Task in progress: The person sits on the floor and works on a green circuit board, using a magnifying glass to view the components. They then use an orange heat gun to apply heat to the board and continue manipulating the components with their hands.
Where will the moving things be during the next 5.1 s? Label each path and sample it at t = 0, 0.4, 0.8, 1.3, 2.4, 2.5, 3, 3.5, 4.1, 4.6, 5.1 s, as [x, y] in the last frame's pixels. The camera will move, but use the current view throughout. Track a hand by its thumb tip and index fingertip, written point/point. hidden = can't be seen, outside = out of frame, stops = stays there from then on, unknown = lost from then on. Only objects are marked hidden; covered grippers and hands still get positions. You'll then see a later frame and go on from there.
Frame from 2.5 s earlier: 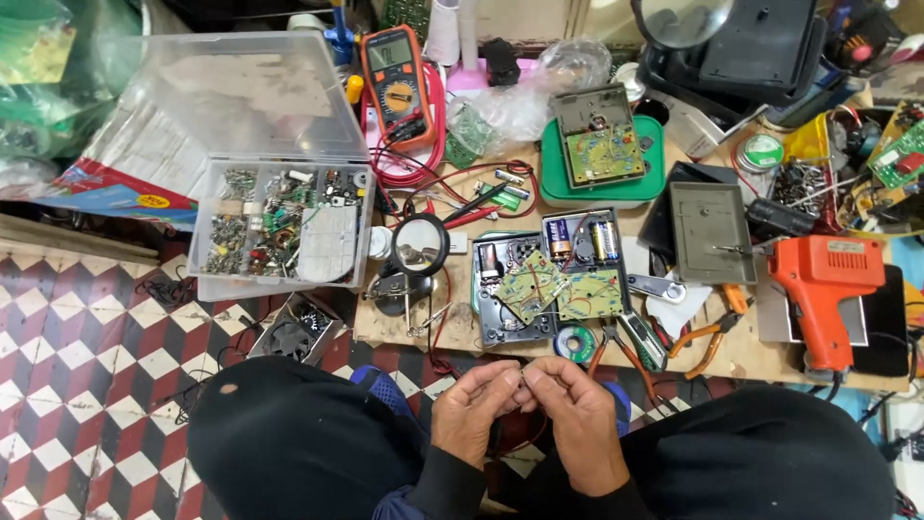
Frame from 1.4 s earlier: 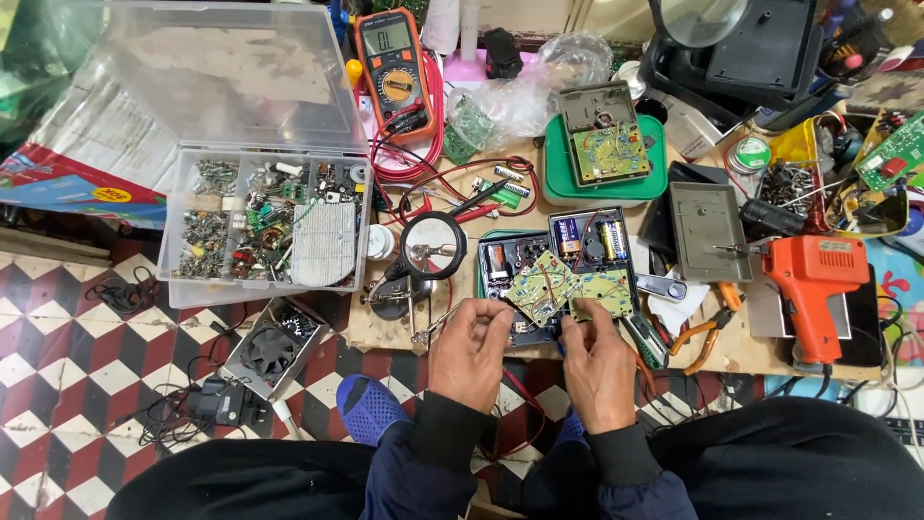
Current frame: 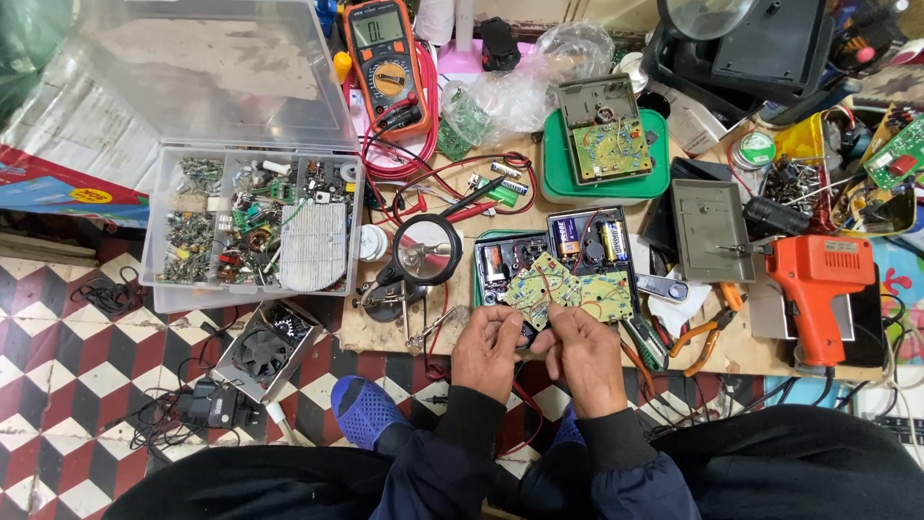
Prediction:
left hand: [515, 318]/[514, 316] [514, 314]/[514, 314] [515, 314]/[515, 314] [516, 315]/[515, 315] [541, 311]/[538, 310] [543, 312]/[539, 311] stops
right hand: [553, 309]/[538, 330] [554, 308]/[534, 330] [551, 316]/[535, 333] [549, 308]/[541, 329] [567, 324]/[551, 325] stops

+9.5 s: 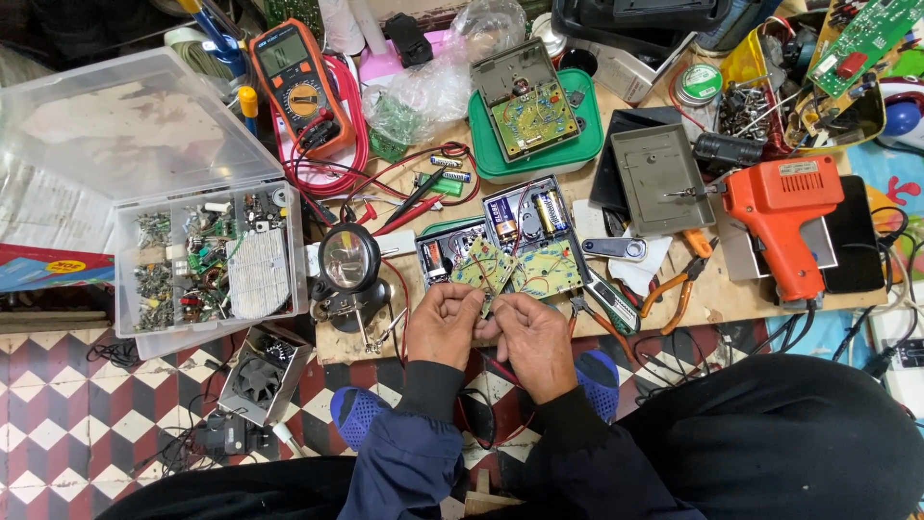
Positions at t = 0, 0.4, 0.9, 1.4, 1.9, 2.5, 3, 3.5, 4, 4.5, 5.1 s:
left hand: [476, 292]/[470, 293] [477, 290]/[468, 293] [478, 291]/[471, 291] [480, 291]/[475, 288] [479, 320]/[470, 287] [476, 324]/[478, 292] [474, 321]/[477, 290] [475, 311]/[477, 284] [469, 303]/[471, 274] [466, 299]/[470, 271] [437, 282]/[441, 252]
right hand: [497, 307]/[484, 310] [497, 307]/[482, 309] [497, 307]/[483, 306] [497, 307]/[483, 308] [495, 306]/[481, 309] [495, 305]/[481, 311] [494, 306]/[480, 308] [493, 296]/[478, 301] [490, 294]/[478, 293] [487, 295]/[476, 287] [520, 270]/[520, 246]

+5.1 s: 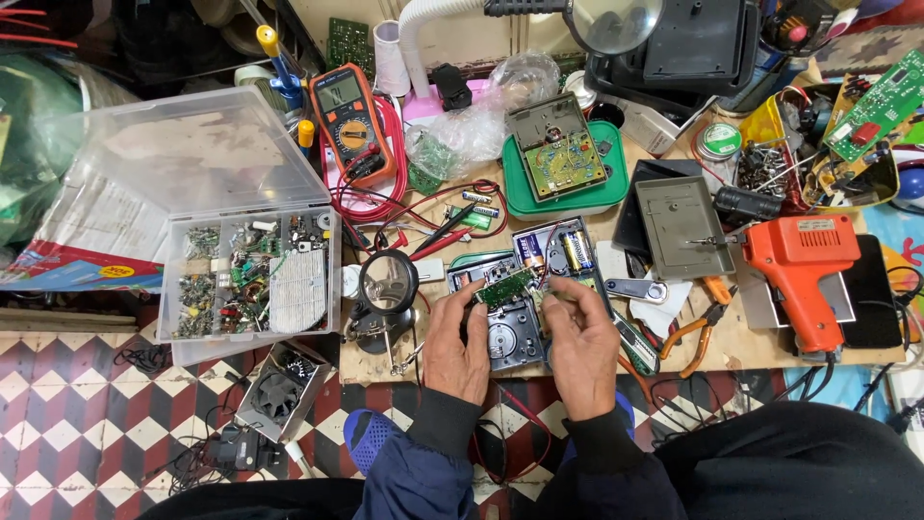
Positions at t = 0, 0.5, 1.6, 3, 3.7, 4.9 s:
small green and yellow circuit board: [507, 289] [500, 287] [493, 284] [488, 287] stops
left hand: [474, 307]/[479, 280] [473, 292]/[473, 281] [486, 287]/[481, 276] [493, 293]/[489, 277] stops
right hand: [552, 302]/[552, 279] [516, 284]/[532, 266] [501, 272]/[497, 255] [495, 282]/[487, 274] stops

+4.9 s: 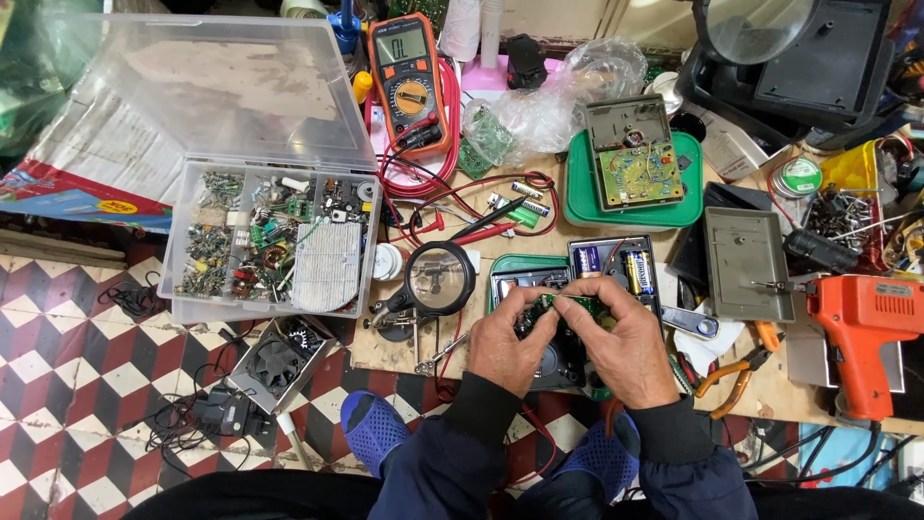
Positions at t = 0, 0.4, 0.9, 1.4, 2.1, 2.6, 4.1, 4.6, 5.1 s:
left hand: [549, 314]/[553, 298] [552, 305]/[548, 289] [543, 302]/[539, 290] [540, 301]/[534, 290] [547, 312]/[540, 293] [547, 317]/[548, 305] [552, 312]/[544, 295] [547, 308]/[540, 294] [544, 301]/[535, 293]
right hand: [561, 300]/[562, 291] [581, 287]/[568, 283] [564, 287]/[561, 277] [560, 284]/[559, 275] [568, 296]/[563, 286] [560, 309]/[563, 296] [565, 299]/[563, 287] [562, 293]/[561, 282] [557, 285]/[557, 278]

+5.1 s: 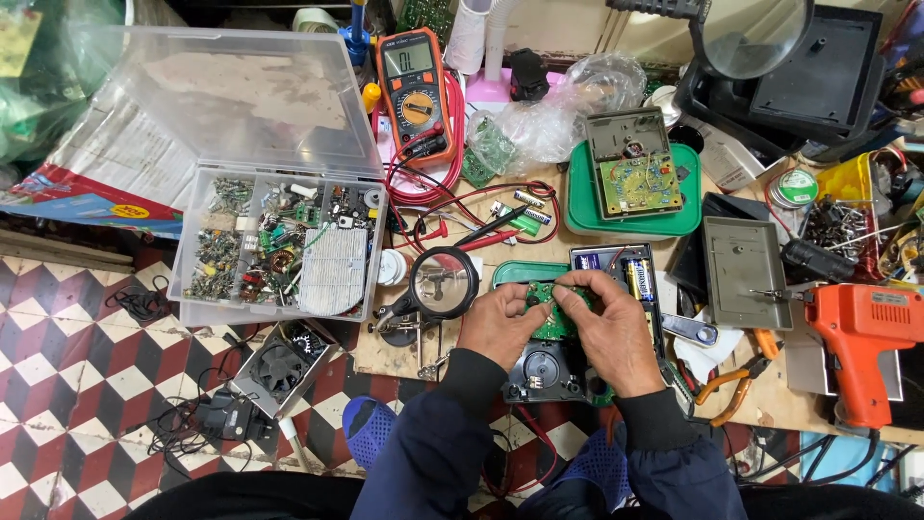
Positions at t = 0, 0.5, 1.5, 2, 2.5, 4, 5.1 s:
orange soldering heat gun: [863, 331] [863, 331] [863, 331] [863, 331] [863, 331] [888, 338] [797, 482]
right hand: [559, 290]/[559, 283] [548, 288]/[557, 282] [555, 285]/[557, 277] [551, 286]/[555, 278] [568, 281]/[563, 278] [849, 380]/[885, 371] [737, 478]/[788, 446]

